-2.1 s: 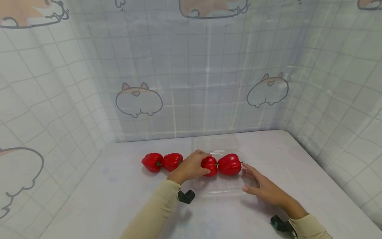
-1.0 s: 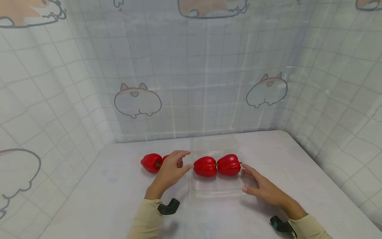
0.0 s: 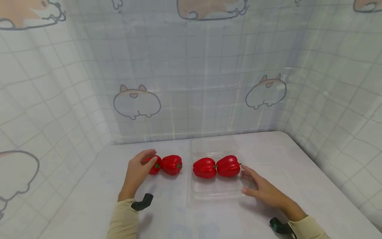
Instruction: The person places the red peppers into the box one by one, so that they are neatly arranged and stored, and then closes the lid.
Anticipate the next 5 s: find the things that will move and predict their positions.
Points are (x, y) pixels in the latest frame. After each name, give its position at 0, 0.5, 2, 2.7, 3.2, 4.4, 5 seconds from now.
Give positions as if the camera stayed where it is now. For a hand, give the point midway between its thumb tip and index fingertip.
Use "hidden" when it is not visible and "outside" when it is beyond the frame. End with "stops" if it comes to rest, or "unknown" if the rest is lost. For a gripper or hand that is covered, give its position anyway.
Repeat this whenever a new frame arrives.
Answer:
red bell pepper: (153, 165) (153, 165) (152, 164) (151, 164) (150, 164) (149, 161) (155, 155)
left hand: (150, 155) (139, 157) (145, 163) (145, 163) (142, 162) (138, 158) (146, 154)

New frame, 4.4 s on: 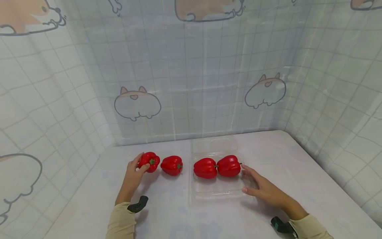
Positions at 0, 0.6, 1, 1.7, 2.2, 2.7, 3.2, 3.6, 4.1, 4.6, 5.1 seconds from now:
red bell pepper: (149, 162) (155, 155) (160, 154) (166, 154) (168, 154) (171, 154) (174, 154) (177, 156) (182, 159) (187, 161) (193, 161)
left hand: (139, 159) (146, 155) (152, 153) (157, 154) (161, 152) (165, 154) (167, 154) (174, 156) (180, 158) (186, 161) (193, 161)

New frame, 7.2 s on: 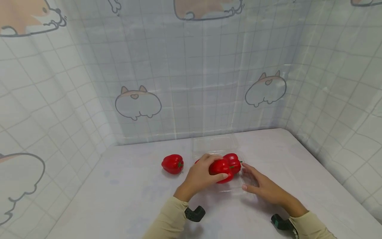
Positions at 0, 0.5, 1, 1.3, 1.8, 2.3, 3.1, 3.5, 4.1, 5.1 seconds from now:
red bell pepper: (221, 171) (227, 174) (229, 176) (231, 176) (232, 177) (234, 178) stops
left hand: (221, 169) (225, 172) (228, 174) (229, 175) (229, 177) (231, 180) stops

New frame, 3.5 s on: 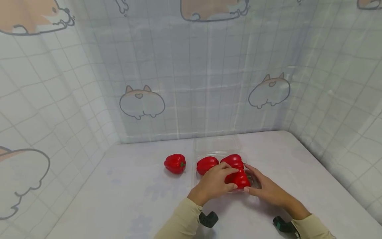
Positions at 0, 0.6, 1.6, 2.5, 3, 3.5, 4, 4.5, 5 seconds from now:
left hand: (234, 181) (234, 182) (234, 182) (233, 179) (233, 179) (232, 180) (230, 180) (222, 175) (199, 162)

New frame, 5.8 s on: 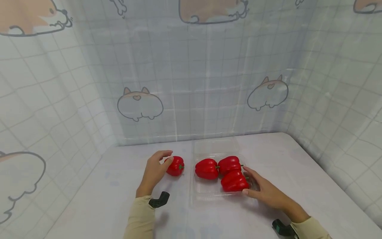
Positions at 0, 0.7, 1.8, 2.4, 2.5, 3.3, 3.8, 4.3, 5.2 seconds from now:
red bell pepper: (175, 166) (174, 166) (174, 166) (173, 164) (173, 164) (172, 163) (176, 163) (182, 164) (191, 165)
left hand: (167, 157) (168, 162) (169, 164) (168, 163) (168, 163) (166, 163) (171, 162) (176, 163) (188, 164)

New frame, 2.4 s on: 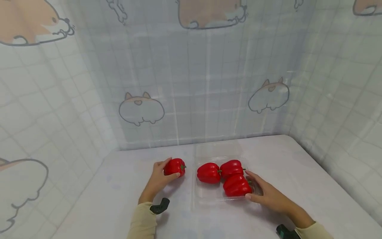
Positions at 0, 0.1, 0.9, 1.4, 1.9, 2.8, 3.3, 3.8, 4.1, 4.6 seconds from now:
red bell pepper: (175, 168) (175, 168) (173, 168) (178, 167) (184, 168) (193, 169) (199, 169) (206, 174) (208, 177) (209, 182)
left hand: (169, 167) (170, 167) (168, 167) (173, 166) (178, 166) (189, 168) (195, 167) (202, 171) (205, 173) (208, 179)

